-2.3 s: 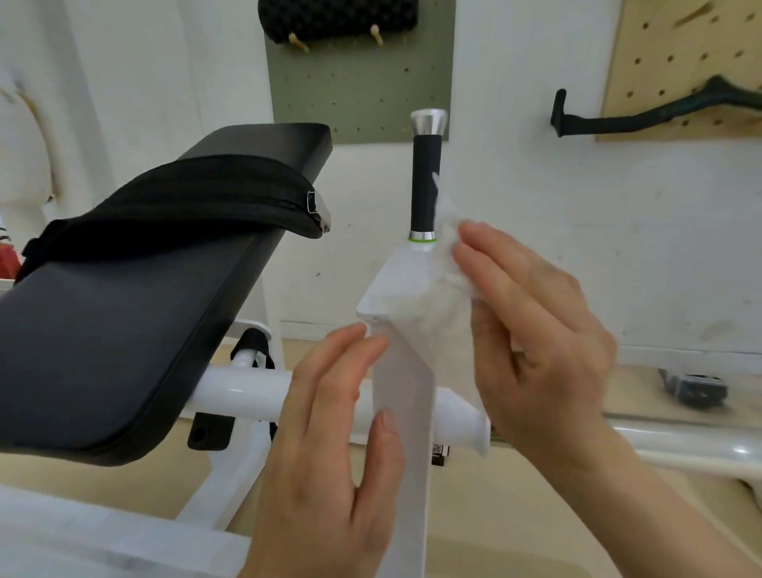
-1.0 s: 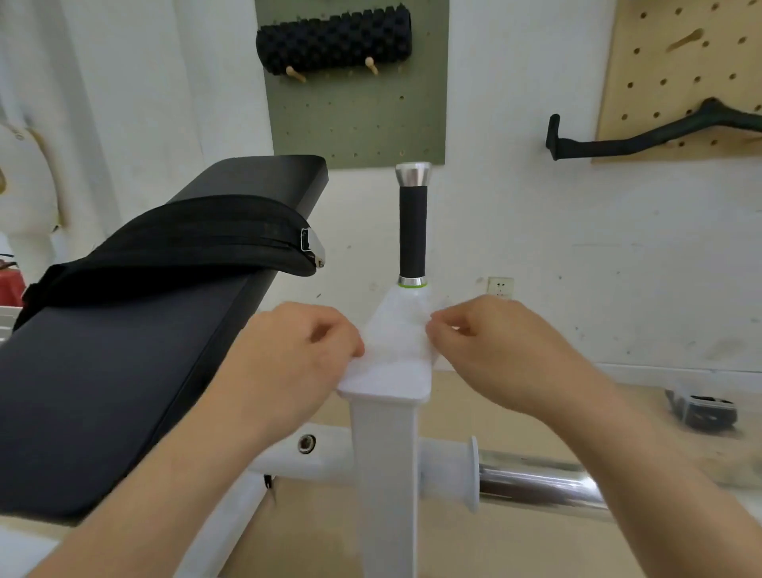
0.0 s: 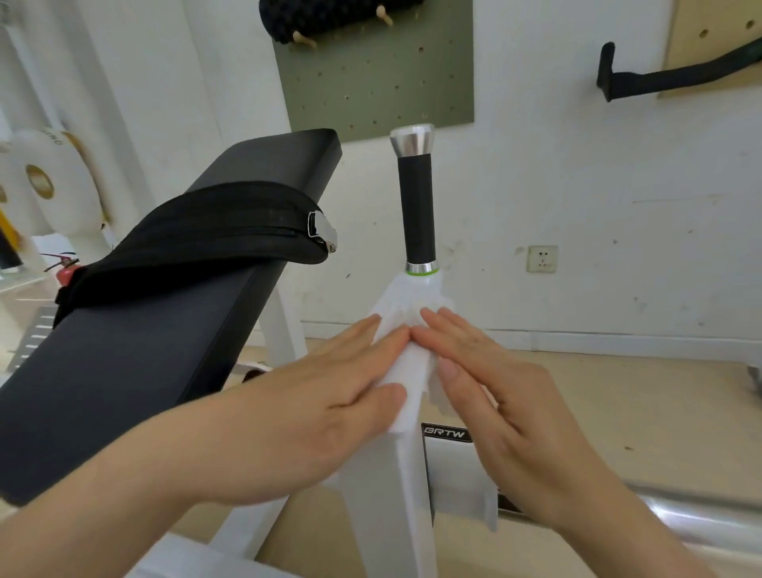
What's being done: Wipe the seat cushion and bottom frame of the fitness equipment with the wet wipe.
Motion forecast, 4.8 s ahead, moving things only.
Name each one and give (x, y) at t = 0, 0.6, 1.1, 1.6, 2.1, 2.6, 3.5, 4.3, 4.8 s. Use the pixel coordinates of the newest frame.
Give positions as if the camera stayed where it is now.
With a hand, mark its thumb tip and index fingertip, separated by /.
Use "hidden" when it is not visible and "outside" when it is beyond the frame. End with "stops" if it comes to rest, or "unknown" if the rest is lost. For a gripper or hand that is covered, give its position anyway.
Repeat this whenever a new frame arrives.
white wet wipe: (411, 352) (359, 422) (370, 462) (385, 501) outside outside outside outside outside
left hand: (414, 387)/(418, 311) (340, 457)/(375, 382) (388, 473)/(388, 418) (372, 497)/(365, 429) outside outside outside outside outside
right hand: (442, 363)/(405, 323) (383, 486)/(370, 448) (387, 481)/(418, 447) (406, 514)/(426, 470) outside/(439, 574) outside outside outside outside

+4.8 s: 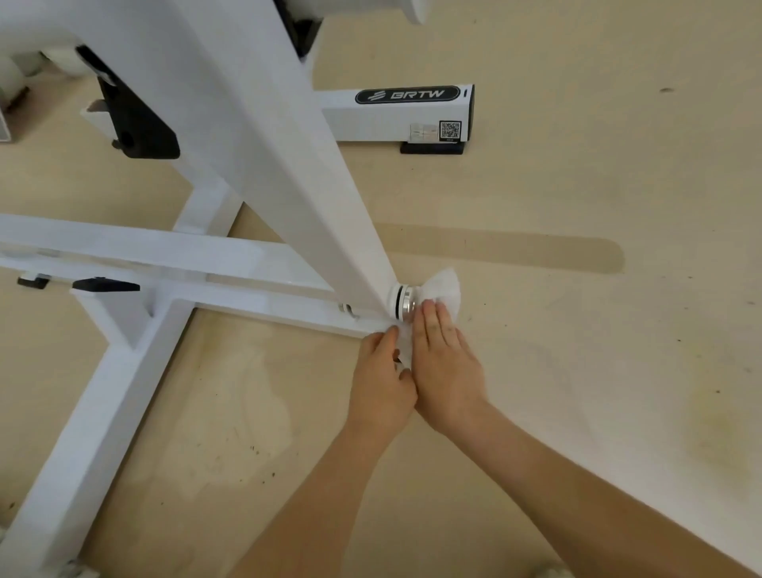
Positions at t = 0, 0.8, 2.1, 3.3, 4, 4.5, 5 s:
white wet wipe: (436, 298) (416, 324) (427, 318) (423, 354) (429, 372) (437, 357) (417, 278)
left hand: (403, 368)/(404, 328) (382, 333)/(387, 331) (421, 363)/(417, 306) (407, 355)/(405, 347) (423, 382)/(431, 353) (425, 408)/(436, 358) (425, 367)/(425, 325)
right hand: (410, 360)/(423, 302) (424, 372)/(407, 338) (441, 301)/(405, 281) (430, 356)/(429, 355) (438, 389)/(439, 375) (445, 365)/(440, 366) (416, 323)/(423, 267)

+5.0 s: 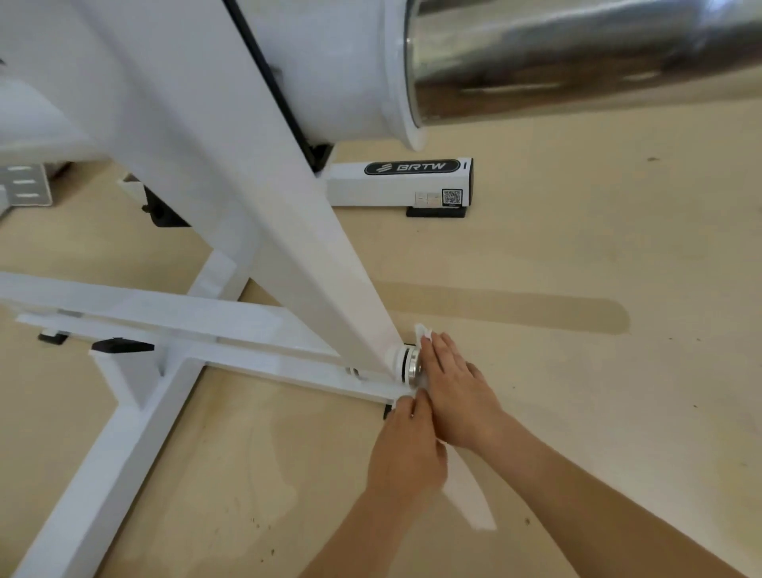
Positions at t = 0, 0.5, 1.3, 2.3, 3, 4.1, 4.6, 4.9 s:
white wet wipe: (423, 340) (476, 347) (425, 50) (665, 66) outside hidden (560, 85) (310, 81)
left hand: (432, 433)/(431, 388) (429, 314)/(444, 315) outside (452, 111)/outside (622, 156)/(635, 1) (705, 131)/outside (425, 141)/(473, 148) (292, 186)/(338, 243)
right hand: (422, 385)/(428, 328) (493, 324)/(496, 306) unknown

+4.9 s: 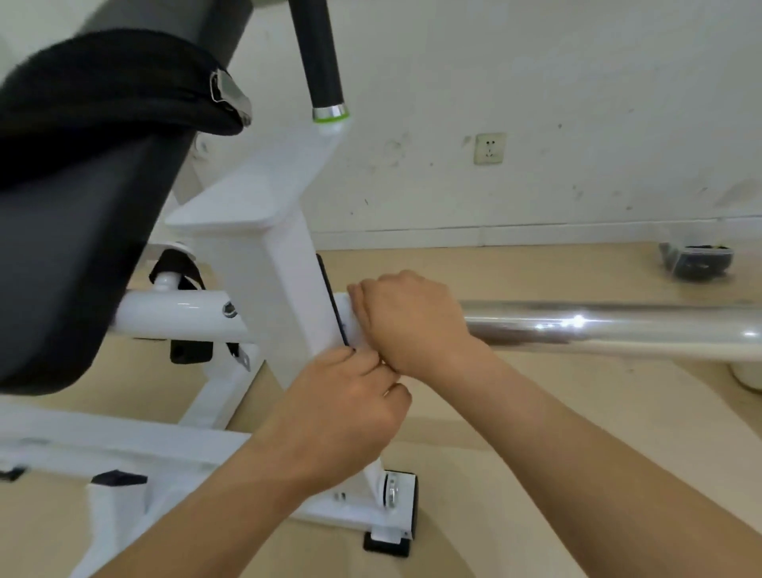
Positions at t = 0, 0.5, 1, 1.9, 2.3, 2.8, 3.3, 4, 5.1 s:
white wet wipe: (355, 324) (434, 336) (400, 169) (292, 161) (249, 158) (237, 182) (343, 165) (305, 151) outside
left hand: (356, 386)/(370, 409) (339, 403)/(354, 431) (332, 338)/(349, 380) (206, 125)/(233, 82) (239, 148)/(247, 108) (159, 184)/(198, 164) (324, 154)/(322, 164) (336, 163)/(302, 153) outside
right hand: (350, 283)/(368, 302) (334, 301)/(362, 315) (412, 109)/(370, 96) (217, 157)/(195, 177) (223, 101)/(209, 150) (250, 173)/(300, 179) (382, 152)/(370, 139) (392, 144)/(371, 134) outside

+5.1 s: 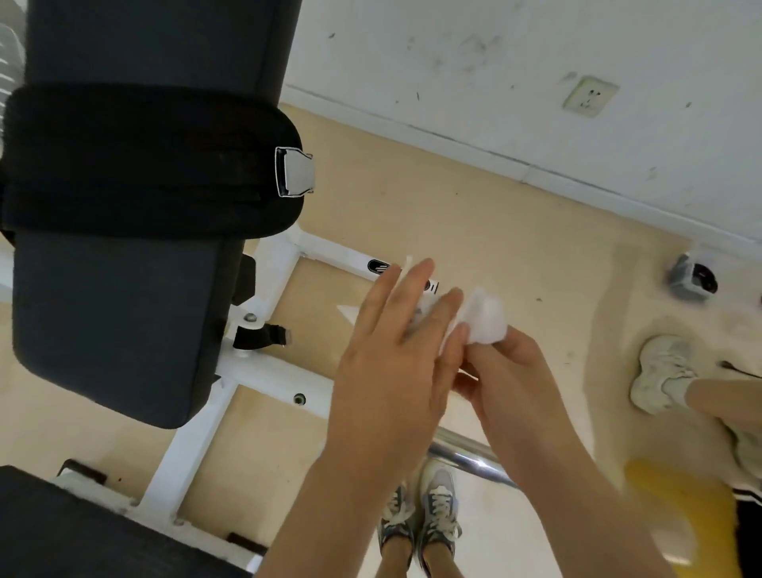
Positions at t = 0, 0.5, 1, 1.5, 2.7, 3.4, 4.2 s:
white wet wipe: (464, 316) (466, 303) (692, 389) outside (728, 116) (432, 219) (414, 282)
left hand: (460, 318)/(459, 293) (444, 318)/(460, 287) (683, 383)/(636, 311) (631, 308)/(646, 278) (712, 264)/outside (425, 270)/(418, 272) (401, 313)/(390, 307)
right hand: (450, 332)/(423, 331) (505, 339)/(483, 317) (728, 402)/(685, 364) outside outside/(687, 25) (430, 165)/(415, 166) (421, 257)/(402, 262)

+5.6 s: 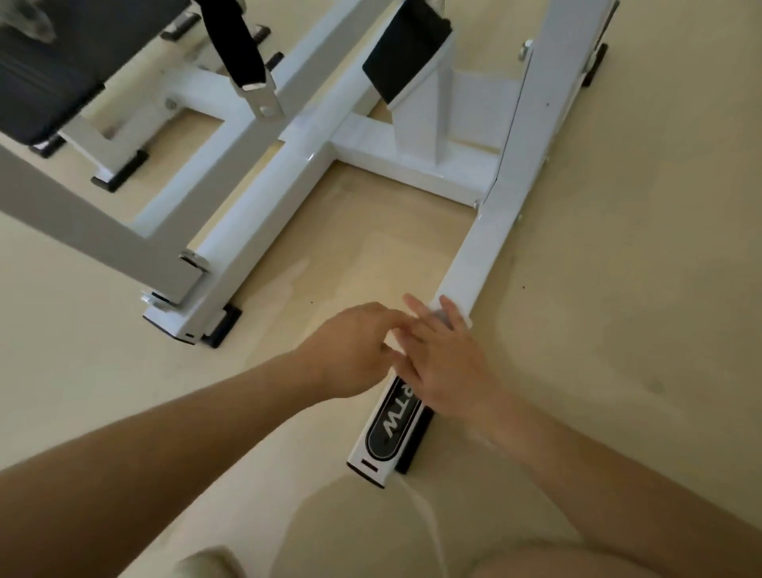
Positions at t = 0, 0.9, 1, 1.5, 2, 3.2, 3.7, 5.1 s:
white wet wipe: (443, 317) (463, 288) (460, 292) (454, 276) (474, 241) (507, 189) (489, 216) (493, 198)
left hand: (386, 339)/(415, 320) (460, 330)/(453, 272) (451, 334)/(445, 275) (434, 332)/(444, 286) (452, 272)/(458, 240) (491, 199)/(494, 172) (474, 237)/(469, 247) (471, 182)/(448, 180)
right hand: (391, 343)/(396, 323) (502, 298)/(488, 250) (499, 332)/(482, 279) (469, 273)/(468, 248) (467, 219)/(475, 198) (501, 203)/(519, 190) (477, 239)/(509, 216) (530, 185)/(535, 180)

